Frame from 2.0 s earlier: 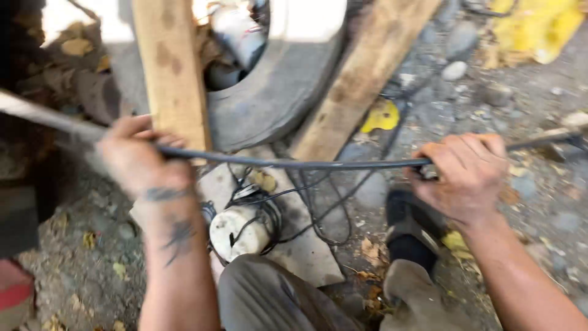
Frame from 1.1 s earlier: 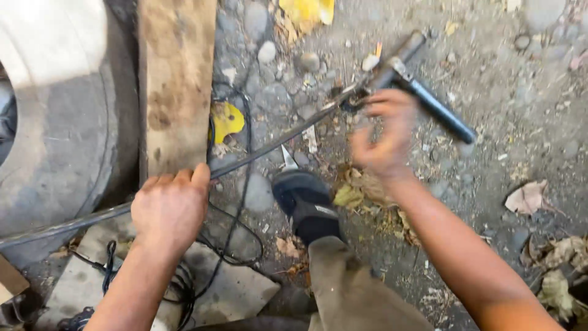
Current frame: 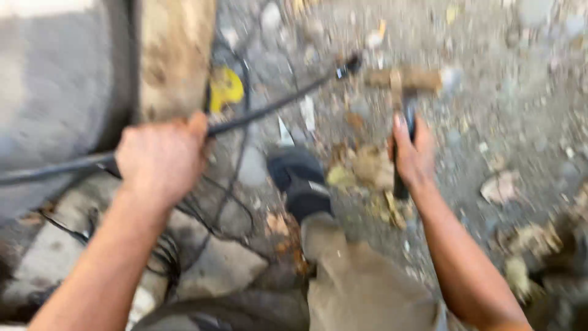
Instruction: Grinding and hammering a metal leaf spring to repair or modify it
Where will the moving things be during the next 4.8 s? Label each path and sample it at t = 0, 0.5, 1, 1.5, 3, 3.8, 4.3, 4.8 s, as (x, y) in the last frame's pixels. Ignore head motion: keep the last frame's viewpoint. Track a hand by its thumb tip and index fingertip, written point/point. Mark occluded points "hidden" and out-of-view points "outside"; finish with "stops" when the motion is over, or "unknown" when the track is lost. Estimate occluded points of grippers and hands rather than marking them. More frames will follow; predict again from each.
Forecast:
curved steel leaf spring: (184, 140) (180, 131) (197, 126) (171, 120) (188, 84) (185, 86) (199, 84) (192, 87)
metal hammer with dark handle: (404, 106) (399, 89) (403, 129) (363, 187) (420, 139) (416, 116) (414, 118) (404, 120)
left hand: (200, 136)/(187, 135) (208, 135)/(182, 127) (196, 139)/(173, 114) (197, 136)/(206, 94) (218, 84)/(212, 83) (228, 88)/(220, 85) (236, 73)/(229, 77) (233, 70)/(225, 81)
right hand: (399, 110)/(394, 123) (385, 109)/(390, 113) (389, 148)/(395, 159) (373, 201)/(379, 180) (415, 149)/(406, 143) (406, 120)/(409, 122) (404, 122)/(408, 133) (396, 127)/(394, 142)

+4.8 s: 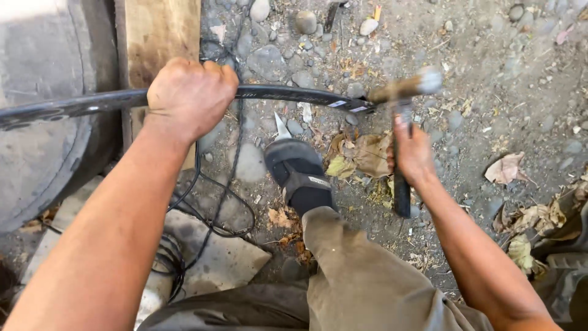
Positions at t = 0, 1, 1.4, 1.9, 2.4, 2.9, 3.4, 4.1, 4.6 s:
curved steel leaf spring: (175, 95) (161, 125) (4, 136) (132, 161) (185, 163) (168, 131) stops
metal hammer with dark handle: (402, 115) (450, 103) stops
orange angle grinder: hidden hidden outside outside outside outside outside outside (385, 140)
left hand: (215, 74)/(207, 86) (210, 105)/(208, 109) outside outside unknown
right hand: (400, 120)/(399, 137) (288, 128)/(287, 104) (290, 107)/(285, 89) (308, 133)/(303, 106) (290, 141)/(275, 111) (308, 203)/(303, 204) (310, 199)/(302, 202) (295, 211)/(276, 197) (356, 148)/(361, 135)

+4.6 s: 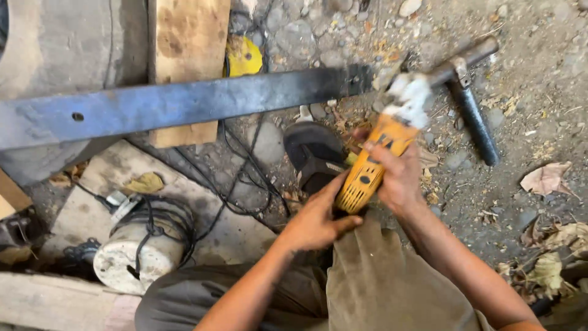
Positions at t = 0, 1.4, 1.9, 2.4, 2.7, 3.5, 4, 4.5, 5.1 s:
curved steel leaf spring: (179, 104) (179, 104) (122, 151) (34, 173) (96, 190) (43, 113) (64, 133) stops
orange angle grinder: (386, 143) (465, 115) (426, 114) (370, 112) (322, 111) (252, 158) (238, 165) (233, 153) (242, 146)
left hand: (361, 227)/(352, 178) (290, 135)/(278, 130) (112, 144)/(138, 130) outside outside (12, 147)/(51, 152) (89, 173)/(103, 159) (276, 242)/(268, 203) (258, 248)/(255, 207)
right hand: (365, 147)/(369, 135) (438, 123)/(458, 97) unknown

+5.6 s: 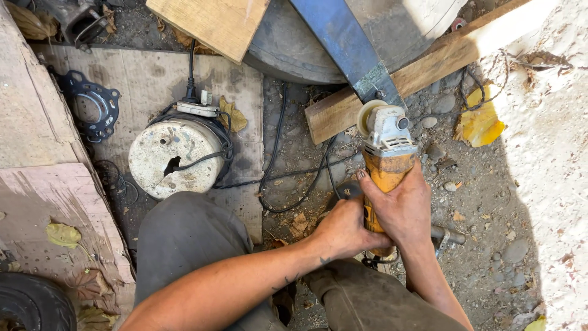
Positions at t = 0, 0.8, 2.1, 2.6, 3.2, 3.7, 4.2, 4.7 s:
orange angle grinder: (388, 165) (389, 160) (425, 146) (424, 140) (424, 142) (423, 142) (426, 142) (432, 143)
left hand: (394, 241)/(375, 212) (392, 240)/(377, 211) (413, 221)/(408, 188) (416, 217)/(407, 192) (416, 217)/(405, 184) (418, 217)/(398, 160) (415, 214)/(399, 144) (406, 216)/(389, 139)
right hand: (364, 177)/(390, 162) (362, 171)/(391, 159) (391, 161)/(423, 144) (395, 159)/(430, 140) (394, 158)/(428, 143) (392, 159)/(425, 144) (395, 157)/(425, 142) (399, 162)/(427, 144)

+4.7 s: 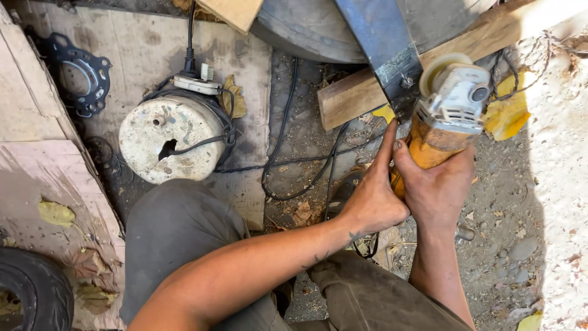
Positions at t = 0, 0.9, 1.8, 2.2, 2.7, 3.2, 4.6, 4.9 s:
curved steel leaf spring: (384, 44) (384, 44) (384, 44) (384, 44) (384, 44) (384, 44) (380, 22) (385, 22)
orange angle grinder: (441, 129) (427, 132) (425, 129) (422, 128) (426, 129) (441, 131) (436, 134) (429, 135)
left hand: (401, 210)/(391, 121) (395, 207)/(389, 123) (406, 207)/(393, 124) (408, 206)/(391, 123) (408, 207)/(394, 122) (404, 206)/(407, 127) (392, 123)/(401, 127) (392, 126)/(401, 131)
right hand: (400, 149)/(434, 130) (386, 150)/(424, 132) (388, 148)/(422, 131) (386, 145)/(422, 133) (387, 147)/(425, 134) (400, 148)/(440, 132) (402, 146)/(437, 131) (397, 149)/(429, 136)

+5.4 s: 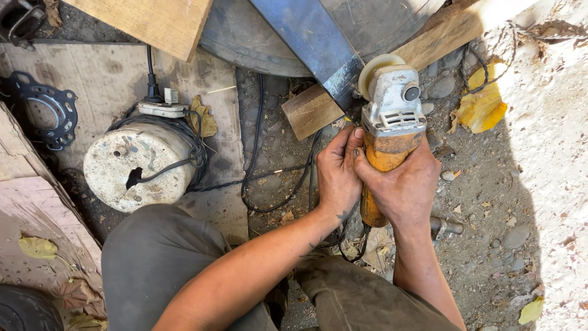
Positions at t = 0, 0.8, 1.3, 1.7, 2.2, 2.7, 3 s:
curved steel leaf spring: (312, 46) (311, 54) (299, 39) (301, 39) (307, 44) (309, 48) (307, 49)

